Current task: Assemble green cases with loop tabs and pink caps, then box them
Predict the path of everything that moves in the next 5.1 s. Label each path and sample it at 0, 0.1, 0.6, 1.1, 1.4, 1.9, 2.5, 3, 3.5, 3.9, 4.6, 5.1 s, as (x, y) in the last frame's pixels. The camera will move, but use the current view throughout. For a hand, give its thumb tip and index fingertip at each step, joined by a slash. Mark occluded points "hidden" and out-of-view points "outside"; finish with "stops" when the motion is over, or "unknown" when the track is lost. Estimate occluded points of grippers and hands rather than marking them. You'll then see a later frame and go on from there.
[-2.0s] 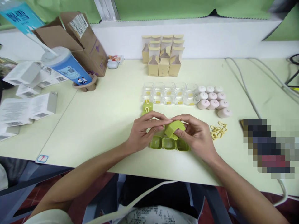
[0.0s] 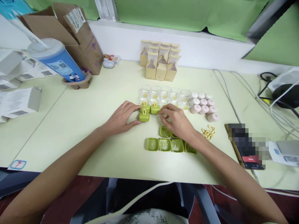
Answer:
green plastic case: (152, 144) (152, 144) (152, 144) (152, 144) (148, 134) (146, 125) (151, 129) (153, 130) (155, 131) (168, 132) (164, 135) (163, 120)
yellow loop tab: hidden hidden hidden (203, 132) (204, 132) (203, 123) (154, 127) hidden hidden hidden (160, 126) (163, 114)
left hand: (142, 122)/(143, 108) (142, 122)/(142, 108) (140, 119)/(141, 106) (153, 152)/(159, 137) (147, 140)/(154, 130) (147, 132)/(154, 120) (152, 135)/(154, 120) (154, 138)/(156, 123) (156, 139)/(160, 131) (168, 140)/(175, 124) (164, 123)/(156, 121) (148, 118)/(148, 115)
right hand: (162, 116)/(157, 116) (161, 116)/(156, 116) (203, 128)/(203, 124) (204, 133)/(202, 132) (203, 130)/(206, 135) (203, 127)/(205, 123) (158, 132)/(154, 130) (157, 132)/(149, 132) (162, 130)/(153, 136) (163, 130)/(167, 121) (162, 133)/(164, 131) (163, 124)/(163, 117)

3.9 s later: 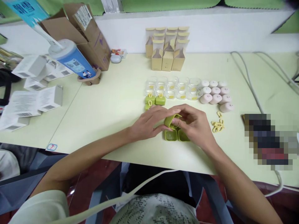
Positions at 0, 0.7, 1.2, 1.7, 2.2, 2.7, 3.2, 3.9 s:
green plastic case: (172, 121) (168, 124) (168, 109) (162, 109) stops
green plastic case: (171, 135) (171, 135) (171, 135) (171, 135) (171, 135) (171, 135) (171, 136) (164, 121)
yellow loop tab: hidden (164, 115) (167, 104) (162, 104) stops
yellow loop tab: hidden hidden hidden hidden hidden (218, 124) (201, 98) (175, 114)
left hand: (172, 129)/(179, 111) (168, 112)/(161, 110) (153, 108)/(152, 104) (147, 113)/(147, 107) (146, 110)/(146, 105) (167, 139)/(166, 127) (172, 144)/(166, 138) (166, 130)/(168, 116)
right hand: (167, 118)/(172, 111) (167, 122)/(168, 120) (168, 114)/(168, 107) (164, 113)/(163, 109) (179, 108)/(178, 110) (215, 125)/(213, 123) (202, 101)/(203, 97) (178, 121)/(173, 116)

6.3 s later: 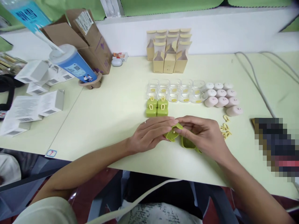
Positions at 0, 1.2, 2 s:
green plastic case: (173, 132) (171, 133) (175, 106)
yellow loop tab: (174, 131) (167, 126) (174, 101)
left hand: (170, 140)/(175, 128) (160, 129)/(167, 131) (146, 102)/(148, 101)
right hand: (172, 132)/(171, 123) (171, 139)/(171, 127) (180, 110)/(178, 106)

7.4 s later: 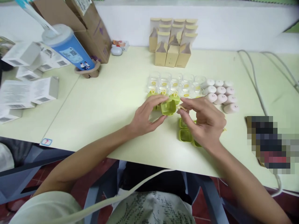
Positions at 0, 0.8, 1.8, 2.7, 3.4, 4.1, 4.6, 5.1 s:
green plastic case: (169, 108) (171, 114) (175, 118) (175, 125) (178, 108) (173, 108) stops
yellow loop tab: (180, 107) hidden hidden (169, 118) (178, 104) (174, 103) stops
left hand: (167, 116)/(170, 100) (171, 120)/(178, 109) (175, 127)/(182, 111) (171, 113)/(165, 120) (151, 96)/(147, 93) (152, 97)/(148, 93) (149, 92)/(146, 92) (165, 119)/(168, 114)
right hand: (181, 111)/(178, 103) (174, 114)/(169, 117) (181, 114)/(173, 120) (172, 124)/(175, 118) (176, 112)/(180, 107) (188, 108)/(191, 112) (181, 113)/(179, 108) (222, 111)/(223, 116)

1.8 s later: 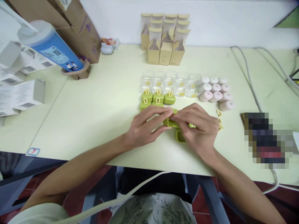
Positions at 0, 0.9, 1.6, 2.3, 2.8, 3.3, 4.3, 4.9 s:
green plastic case: (171, 119) (172, 127) (174, 108) (169, 108) stops
green plastic case: (181, 136) (181, 136) (181, 136) (181, 136) (181, 136) (181, 136) (165, 114) (162, 108)
yellow loop tab: hidden (165, 120) (174, 104) (170, 103) stops
yellow loop tab: hidden hidden hidden hidden hidden hidden (208, 118) (173, 106)
left hand: (172, 128)/(178, 113) (166, 115)/(161, 122) (145, 96)/(141, 94) (146, 97)/(142, 94) (142, 93)/(140, 93) (161, 120)/(164, 115) (163, 123)/(166, 121) (163, 116)/(163, 103)
right hand: (177, 115)/(168, 122) (167, 127)/(171, 119) (172, 112)/(176, 107) (184, 107)/(187, 111) (177, 113)/(175, 108) (218, 109)/(219, 114) (207, 119)/(209, 119) (179, 109)/(175, 106)

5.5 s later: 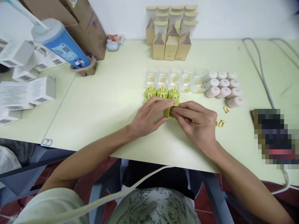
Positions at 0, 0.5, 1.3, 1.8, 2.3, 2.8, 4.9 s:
green plastic case: (169, 110) (171, 106) (178, 122) (172, 118) (195, 96) (186, 95) (186, 95)
green plastic case: (186, 120) (186, 120) (186, 120) (186, 120) (186, 120) (186, 120) (178, 125)
yellow loop tab: (174, 104) (170, 107) (171, 115) (166, 111) (196, 91) (188, 90) (188, 90)
left hand: (172, 118)/(178, 104) (171, 116)/(175, 103) (172, 119)/(175, 114) (166, 110)/(163, 114) (146, 93)/(144, 85) (148, 93)/(146, 88) (176, 130)/(175, 129)
right hand: (175, 111)/(166, 114) (179, 111)/(184, 100) (178, 120)/(175, 115) (170, 126)/(169, 112) (191, 100)/(193, 94) (194, 101)/(191, 102) unknown

